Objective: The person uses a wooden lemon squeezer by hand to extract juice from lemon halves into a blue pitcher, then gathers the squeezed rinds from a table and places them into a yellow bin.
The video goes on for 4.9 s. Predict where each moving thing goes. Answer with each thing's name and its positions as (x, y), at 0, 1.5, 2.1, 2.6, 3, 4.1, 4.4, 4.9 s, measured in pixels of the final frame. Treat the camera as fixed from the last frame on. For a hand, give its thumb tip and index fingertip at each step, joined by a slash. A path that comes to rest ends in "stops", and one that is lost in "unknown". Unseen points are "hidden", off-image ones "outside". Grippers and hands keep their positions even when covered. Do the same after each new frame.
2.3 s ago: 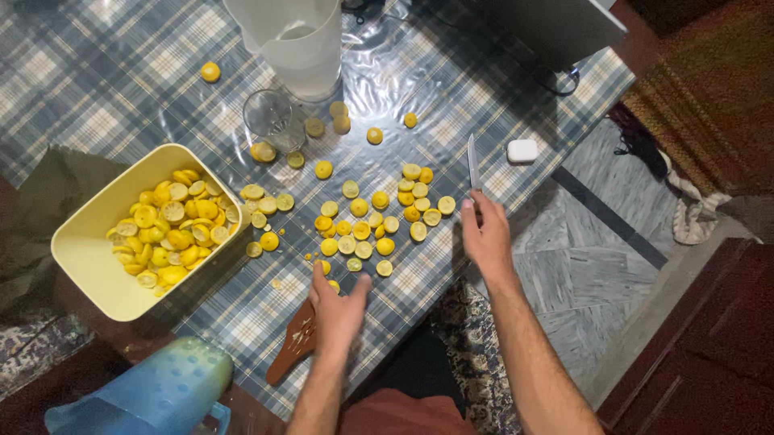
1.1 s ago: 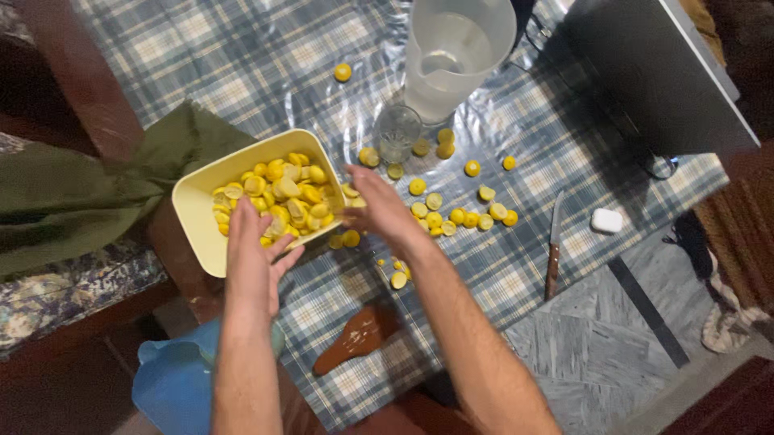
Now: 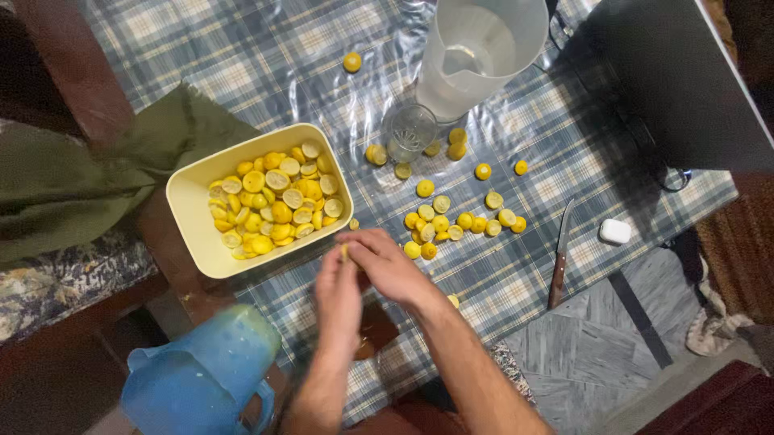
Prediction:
clear plastic water jug: (478, 54) (510, 50) (597, 75) (584, 76) stops
round yellow lemon half: (352, 62) (352, 62) (352, 62) (333, 86) (311, 113) hidden hidden hidden
left hand: (350, 257)/(355, 245) (308, 231)/(291, 216) (345, 85)/(328, 70) (341, 72)/(345, 66) (325, 121)/(306, 101) (389, 168)/(387, 157) (369, 200)/(353, 182) (389, 278)/(369, 246)
right hand: (352, 245)/(341, 239) (568, 32)/(585, 27) (632, 104)/(640, 110) (445, 62)/(451, 55) (460, 55)/(468, 39) (432, 159)/(440, 128) (431, 178)/(435, 158) (383, 209)/(387, 180)

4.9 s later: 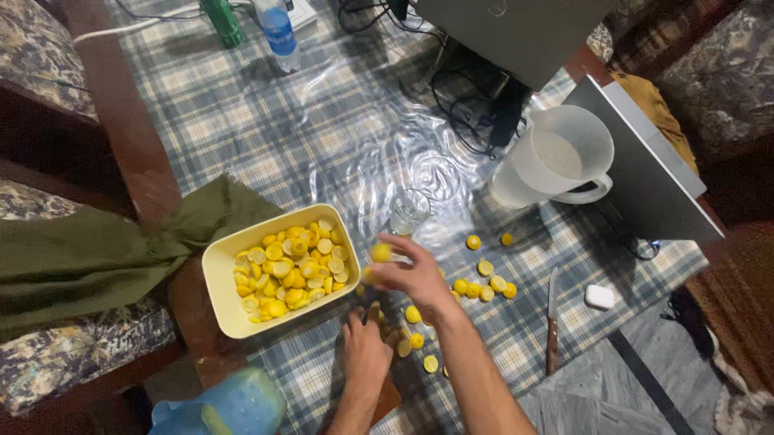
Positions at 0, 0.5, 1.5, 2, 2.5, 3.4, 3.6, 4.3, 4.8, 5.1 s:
handful of squeezed lemon rinds: hidden hidden (421, 348) (427, 339) (348, 293) hidden hidden hidden hidden hidden
handful of squeezed lemon rinds: hidden hidden (402, 290) (402, 290) (402, 290) (389, 294) (385, 301) hidden hidden hidden
handful of squeezed lemon rinds: (486, 284) (486, 284) (486, 284) (486, 284) (486, 284) (486, 284) (486, 284) (479, 272) (476, 274) (457, 295)
left hand: (394, 334)/(374, 303) (427, 344)/(398, 304) (362, 329)/(345, 310) (418, 318)/(417, 308) (334, 279)/(335, 273) (385, 310)/(376, 285) (384, 310)/(378, 289) (435, 270)/(413, 248) (479, 266)/(490, 242) (472, 297)/(478, 273)
right hand: (386, 265)/(389, 240) (429, 292)/(431, 278) (461, 291)/(452, 288) (446, 325)/(430, 322) (373, 273)/(349, 275) (403, 293)/(393, 276) (392, 301)/(382, 290) (502, 243)/(499, 238) (512, 248)/(508, 256) (488, 276)/(476, 283)

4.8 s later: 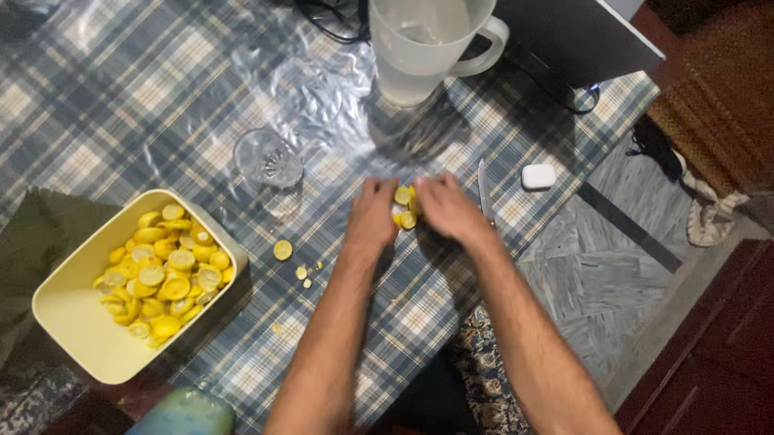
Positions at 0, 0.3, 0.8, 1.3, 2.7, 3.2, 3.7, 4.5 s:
handful of squeezed lemon rinds: (405, 207) (389, 235) (231, 261) hidden hidden hidden hidden hidden
handful of squeezed lemon rinds: hidden hidden hidden (309, 301) (313, 327) hidden hidden hidden
left hand: (388, 208)/(395, 175) (387, 248)/(388, 218) (191, 304)/(167, 272) (269, 347)/(241, 323) (311, 334)/(308, 311) (170, 333)/(132, 307) (295, 314)/(308, 307) (299, 424)/(261, 379)
right hand: (420, 178)/(424, 184) (398, 221)/(391, 228) (211, 247)/(190, 262) (373, 348)/(379, 315) (319, 332)/(316, 308) (229, 298)/(223, 248) (305, 300)/(301, 309) (340, 323)/(343, 303)

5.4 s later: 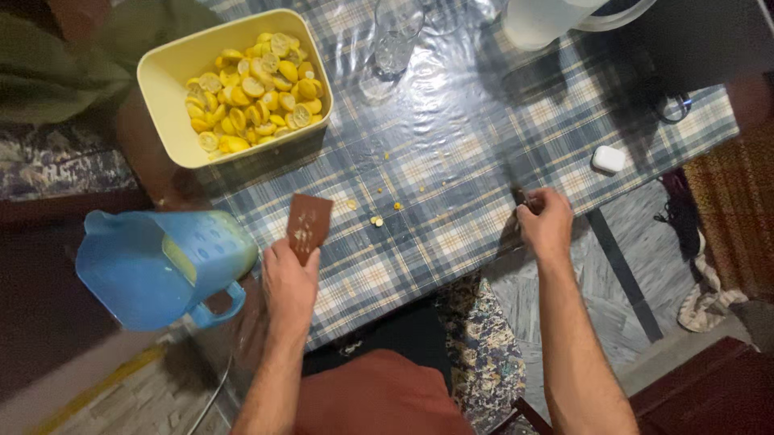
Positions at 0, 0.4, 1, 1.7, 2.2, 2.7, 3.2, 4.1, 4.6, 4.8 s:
wooden-handled knife: (522, 202) (453, 208) (421, 148) (405, 186) (372, 253) (363, 200) (392, 227) (389, 299) (386, 276) (401, 319)
wooden lemon squeezer: (306, 230) (266, 197) stops
small lemon scraps and seeds: (382, 215) (382, 215) (382, 215) (382, 215) (363, 262) (354, 276) (354, 276) (363, 317) hidden hidden
left hand: (318, 254)/(286, 241) (344, 263)/(326, 244) (367, 313)/(401, 314) (371, 298)/(400, 295) (367, 296)/(396, 294) (365, 298)/(394, 297) (365, 293)/(397, 293) (366, 296)/(393, 293) (363, 294)/(387, 291) (363, 295)/(385, 290)
right hand: (521, 206)/(531, 195) (464, 226)/(462, 212) (433, 163)/(434, 153) (407, 182)/(405, 178) (387, 250)/(378, 245) (374, 199)/(368, 200) (412, 234)/(404, 226) (408, 299)/(396, 291) (409, 277)/(397, 269) (429, 318)/(414, 308)

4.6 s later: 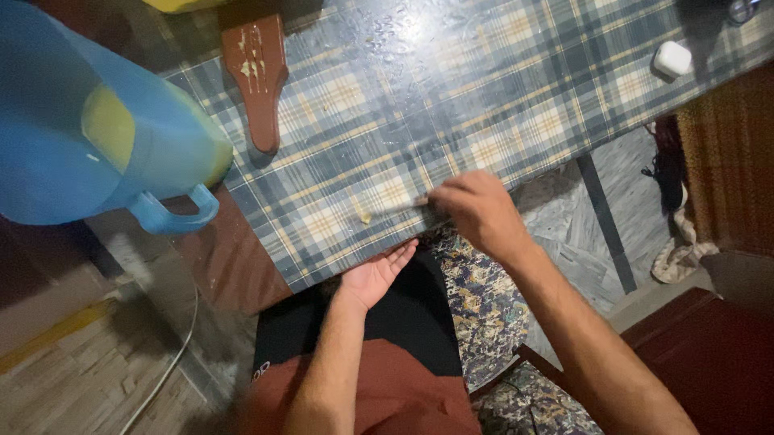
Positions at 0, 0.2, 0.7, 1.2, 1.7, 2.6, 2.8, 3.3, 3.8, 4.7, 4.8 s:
wooden-handled knife: (418, 202) (430, 257) (454, 248) (426, 230) (453, 30) (402, 89) (359, 16) (365, 33) (363, 74) (383, 66) (378, 101)
left hand: (371, 230)/(400, 229) (370, 231)/(396, 228) (388, 233)/(414, 234) (368, 232)/(394, 231) (352, 230)/(380, 228) (355, 229)/(382, 225) (351, 228)/(378, 225) (353, 229)/(382, 229) (351, 229)/(381, 228) (353, 230)/(378, 227) (354, 237)/(380, 232)
right hand: (448, 205)/(437, 192) (466, 259)/(452, 244) (480, 253)/(472, 237) (456, 233)/(443, 217) (473, 51)/(469, 33) (421, 100)/(407, 87) (391, 26)/(376, 8) (399, 42)/(381, 26) (403, 65)/(384, 60) (412, 78)/(400, 63) (405, 105)/(393, 94)

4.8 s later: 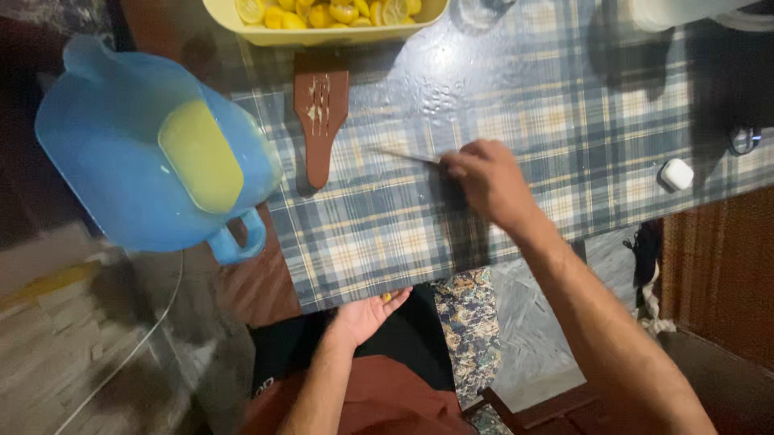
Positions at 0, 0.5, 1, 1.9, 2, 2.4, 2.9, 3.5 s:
wooden-handled knife: (429, 162) (403, 269) (441, 306) (484, 103) (473, 107) (473, 106) (451, 151) (628, 40)
small lemon scraps and seeds: (387, 296) (386, 303) (382, 337) hidden hidden hidden hidden hidden
left hand: (369, 272)/(394, 271) (372, 276)/(398, 275) (380, 313)/(400, 323) outside outside outside outside unknown
right hand: (454, 171)/(445, 159) (440, 279)/(418, 261) (459, 318)/(453, 301) (480, 153)/(486, 127) (472, 154)/(477, 132) (468, 154)/(474, 135) (453, 174)/(470, 161) (610, 310)/(575, 97)

